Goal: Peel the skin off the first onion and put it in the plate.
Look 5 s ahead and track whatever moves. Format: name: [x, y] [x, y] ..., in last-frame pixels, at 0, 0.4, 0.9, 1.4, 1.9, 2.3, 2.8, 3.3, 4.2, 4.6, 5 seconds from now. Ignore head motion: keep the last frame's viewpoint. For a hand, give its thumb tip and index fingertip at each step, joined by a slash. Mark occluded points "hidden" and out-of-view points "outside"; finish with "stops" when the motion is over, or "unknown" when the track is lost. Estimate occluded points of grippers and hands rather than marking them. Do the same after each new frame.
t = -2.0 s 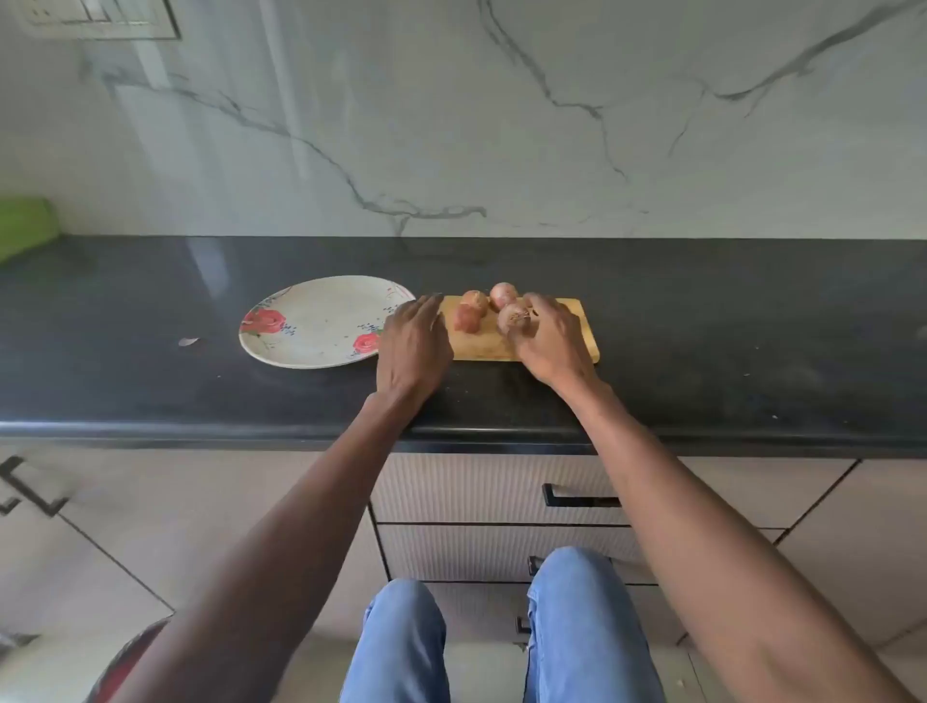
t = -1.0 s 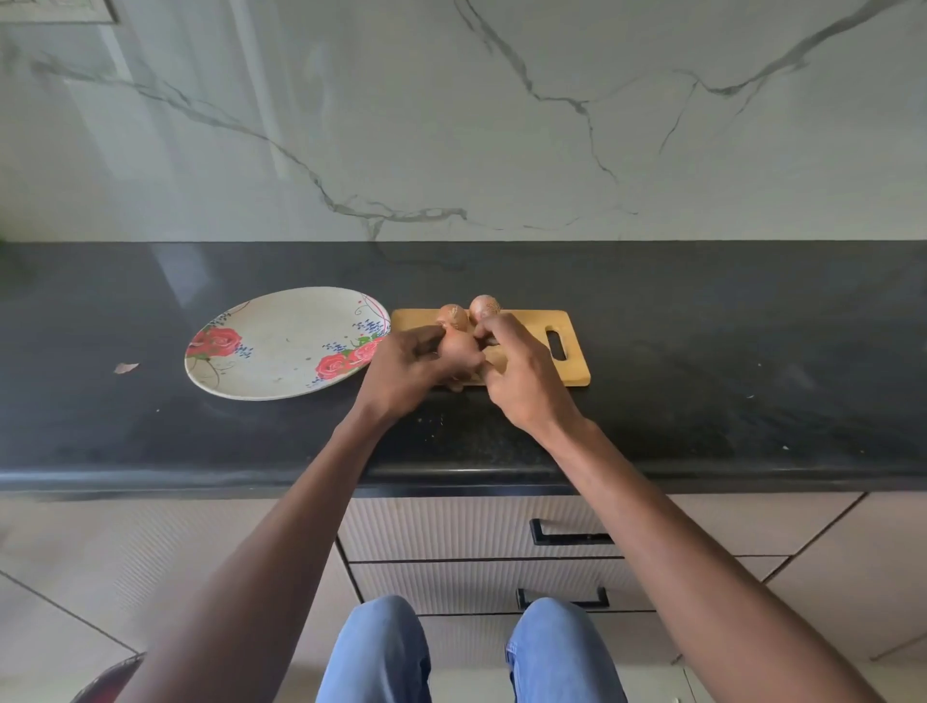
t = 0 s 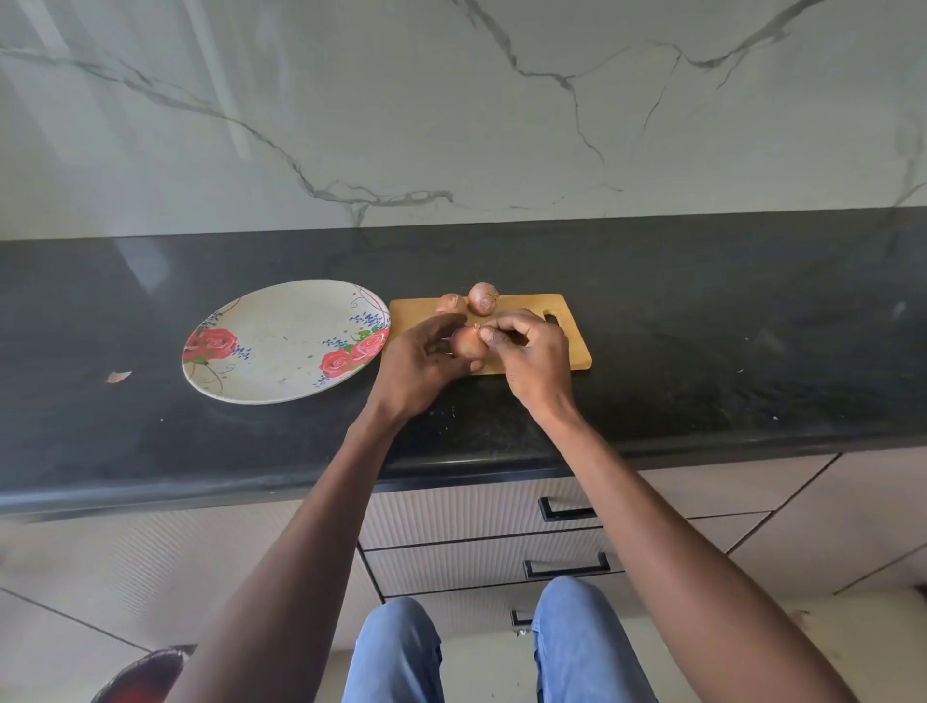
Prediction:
small red onion: [469, 342] [471, 345] [470, 348] [459, 343] [458, 343] [451, 349] [444, 353] [453, 357] [445, 357] [437, 355] [445, 359]
left hand: [478, 366]/[466, 324] [480, 368]/[471, 329] [482, 367]/[471, 330] [473, 362]/[458, 325] [461, 343]/[457, 318] [446, 354]/[446, 334] [442, 359]/[443, 340] [458, 366]/[451, 340] [429, 358]/[448, 345] [422, 348]/[439, 339] [434, 349]/[438, 348]
right hand: [485, 333]/[484, 331] [490, 330]/[488, 333] [491, 332]/[486, 336] [493, 331]/[484, 339] [501, 332]/[497, 338] [508, 338]/[507, 335] [461, 349]/[466, 336] [476, 347]/[473, 348] [481, 344]/[478, 350] [476, 354]/[487, 374] [462, 364]/[458, 340]

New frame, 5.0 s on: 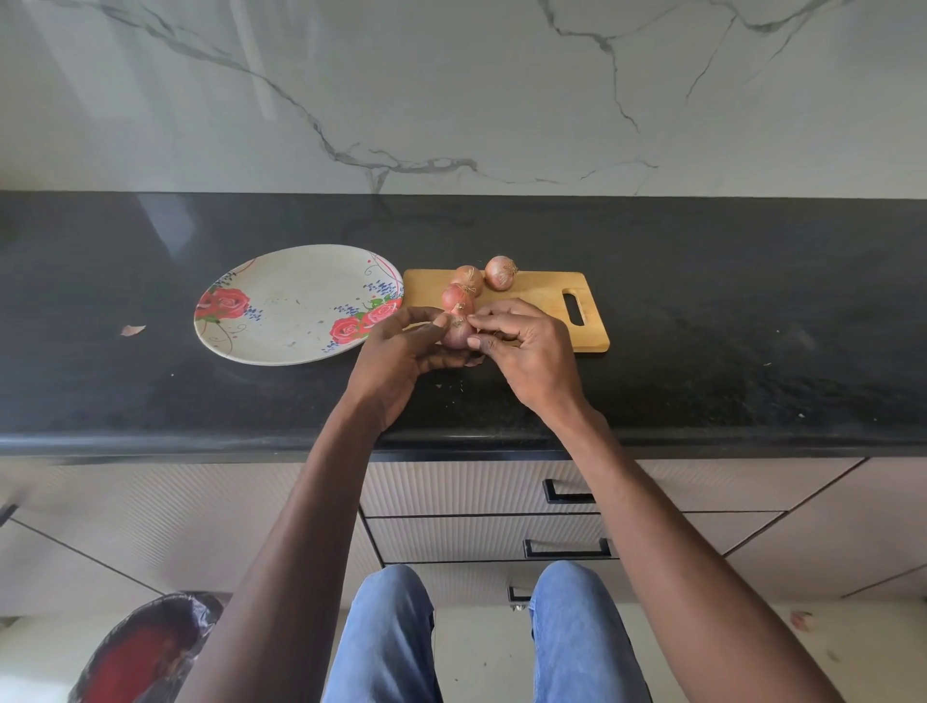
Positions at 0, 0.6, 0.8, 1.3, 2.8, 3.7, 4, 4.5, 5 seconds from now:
right hand: [474, 338]/[473, 313] [470, 340]/[468, 319] [470, 348]/[469, 335] [479, 341]/[480, 342] [482, 331]/[477, 332] [474, 327]/[481, 310] [473, 325]/[473, 320] stops

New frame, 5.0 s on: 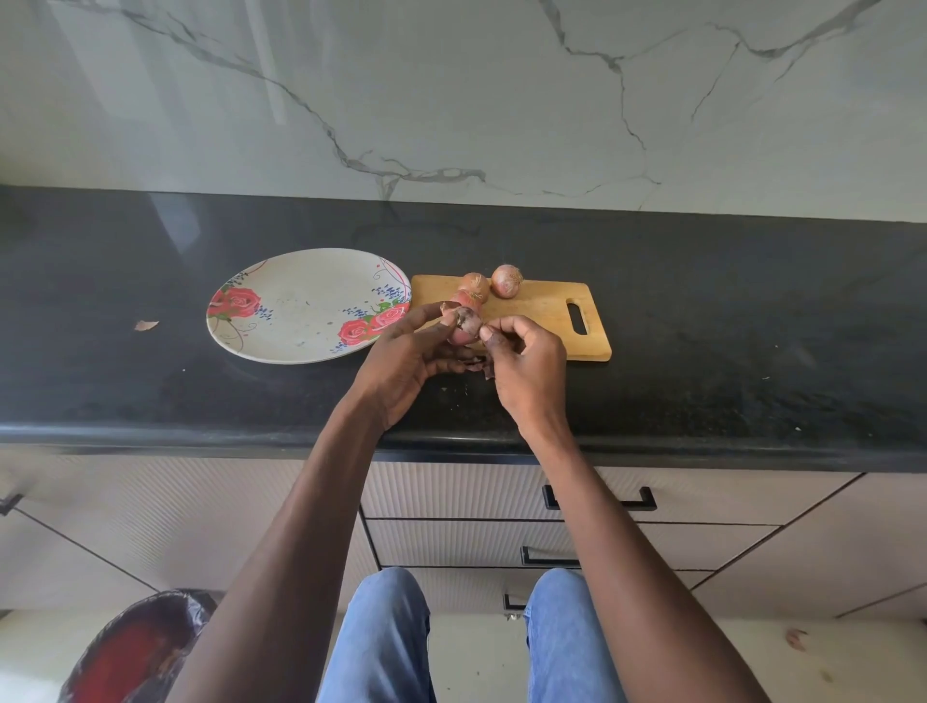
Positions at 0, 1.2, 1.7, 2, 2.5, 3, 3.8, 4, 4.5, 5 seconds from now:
left hand: [453, 322]/[466, 314] [450, 323]/[455, 322] [453, 321]/[453, 323] [448, 318]/[449, 327] [458, 318]/[463, 320] [449, 315]/[452, 324] [460, 323]/[459, 333] [442, 310]/[447, 323] [436, 306]/[442, 316] [443, 312]/[445, 322]
right hand: [487, 330]/[480, 331] [469, 340]/[471, 332] [466, 342]/[469, 336] [471, 344]/[473, 345] [473, 338]/[473, 334] [477, 342]/[477, 341] [491, 332]/[488, 324] [497, 333]/[484, 322] [508, 334]/[491, 327] [479, 336]/[490, 315]

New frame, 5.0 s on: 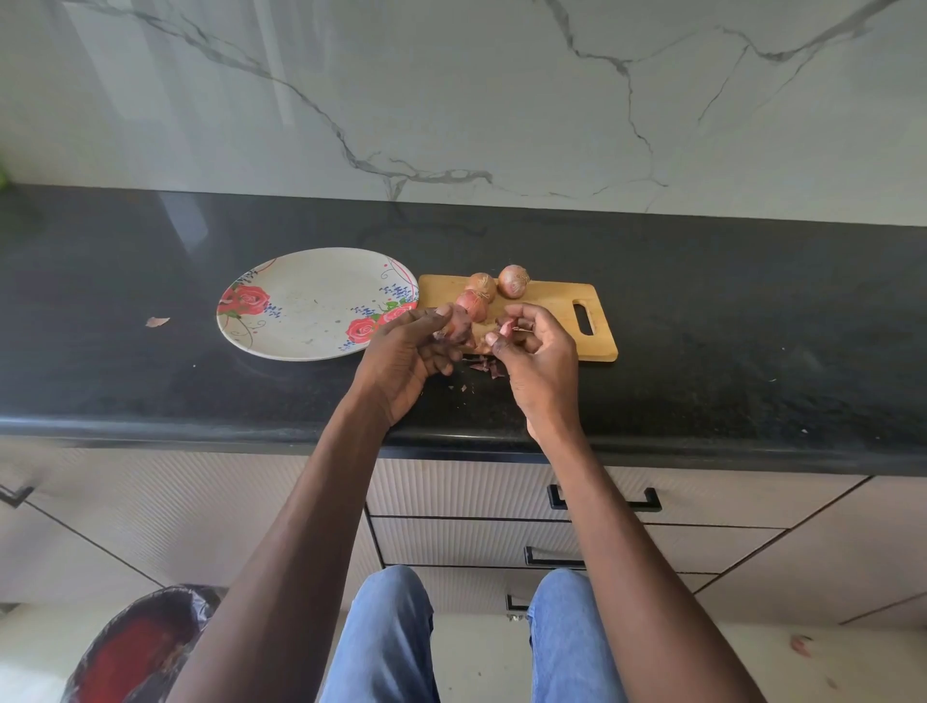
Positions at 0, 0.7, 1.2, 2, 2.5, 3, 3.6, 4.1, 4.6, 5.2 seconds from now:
small red onion: [452, 323] [439, 319] [450, 323] [463, 338] [456, 325] [465, 327] [462, 324] [467, 326] [474, 328] [476, 324]
left hand: [450, 311]/[452, 321] [424, 304]/[437, 309] [437, 319]/[451, 320] [452, 320]/[461, 327] [459, 327]/[459, 319] [467, 331]/[465, 324] [456, 323]/[471, 323] [472, 337]/[460, 312] [459, 327]/[469, 311] [459, 326]/[465, 313]
right hand: [486, 336]/[498, 314] [504, 341]/[502, 328] [465, 345]/[477, 298] [498, 323]/[495, 315] [491, 328]/[494, 302] [495, 329]/[486, 329] [499, 322]/[492, 322] [490, 324]/[486, 303] [476, 328]/[482, 302] [471, 334]/[486, 300]

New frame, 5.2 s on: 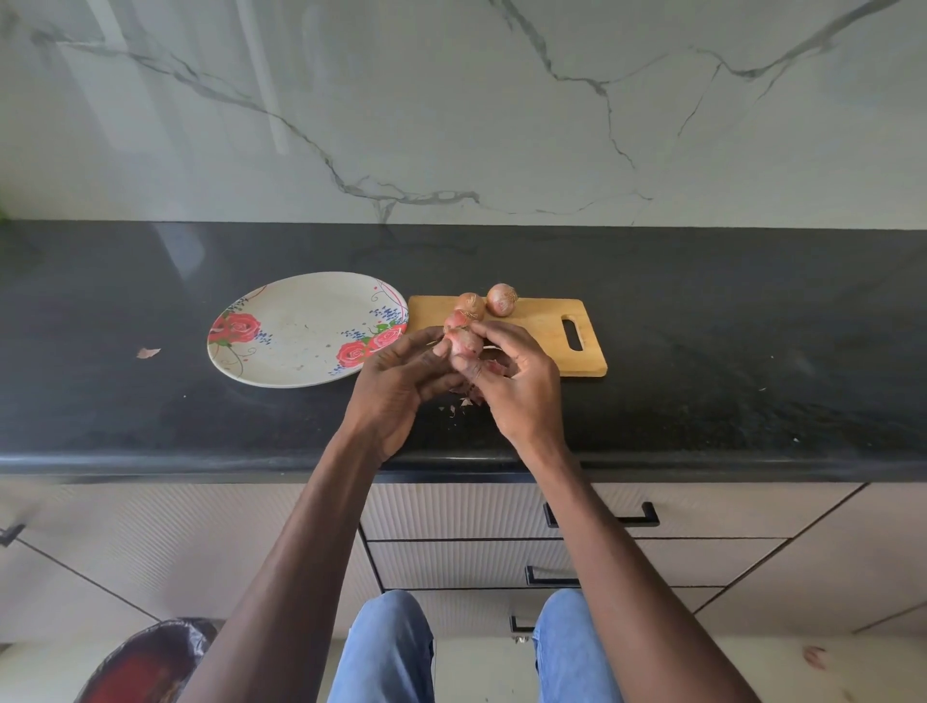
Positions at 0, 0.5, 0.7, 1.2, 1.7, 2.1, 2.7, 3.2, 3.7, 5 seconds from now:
small red onion: [463, 345] [454, 347] [451, 345] [450, 351] [445, 348] [449, 350] [451, 356] [442, 349] [437, 350] [444, 351]
left hand: [446, 347]/[452, 334] [448, 352]/[452, 332] [443, 349]/[452, 330] [442, 347]/[452, 337] [440, 344]/[448, 334] [440, 344]/[448, 331] [438, 348]/[452, 339] [425, 334]/[444, 336] [416, 339]/[429, 340] [450, 346]/[447, 341]
right hand: [458, 355]/[472, 321] [477, 351]/[475, 334] [474, 354]/[474, 333] [465, 366]/[465, 340] [467, 352]/[463, 335] [467, 334]/[465, 322] [459, 335]/[459, 347] [462, 333]/[453, 338] [476, 352]/[467, 346] [470, 332]/[459, 331]

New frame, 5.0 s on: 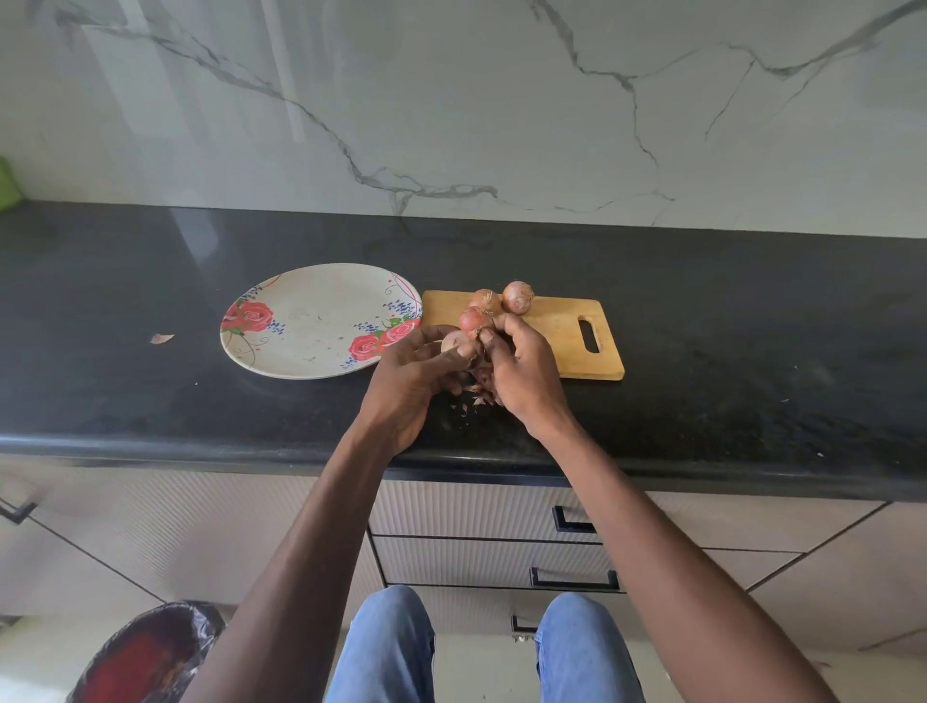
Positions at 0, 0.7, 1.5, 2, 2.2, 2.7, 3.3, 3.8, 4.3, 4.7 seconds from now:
left hand: [466, 344]/[462, 338] [436, 327]/[452, 336] [424, 316]/[449, 337] [446, 333]/[457, 336] [452, 334]/[459, 339] [451, 334]/[459, 336] [452, 336]/[461, 338] [464, 343]/[456, 337] [445, 336]/[457, 336] [449, 340]/[458, 338]
right hand: [486, 330]/[474, 329] [495, 330]/[480, 334] [500, 337]/[502, 326] [472, 339]/[477, 326] [476, 342]/[478, 330] [478, 340]/[479, 334] [478, 345]/[479, 333] [491, 335]/[487, 331] [505, 331]/[497, 333] [508, 332]/[501, 332]

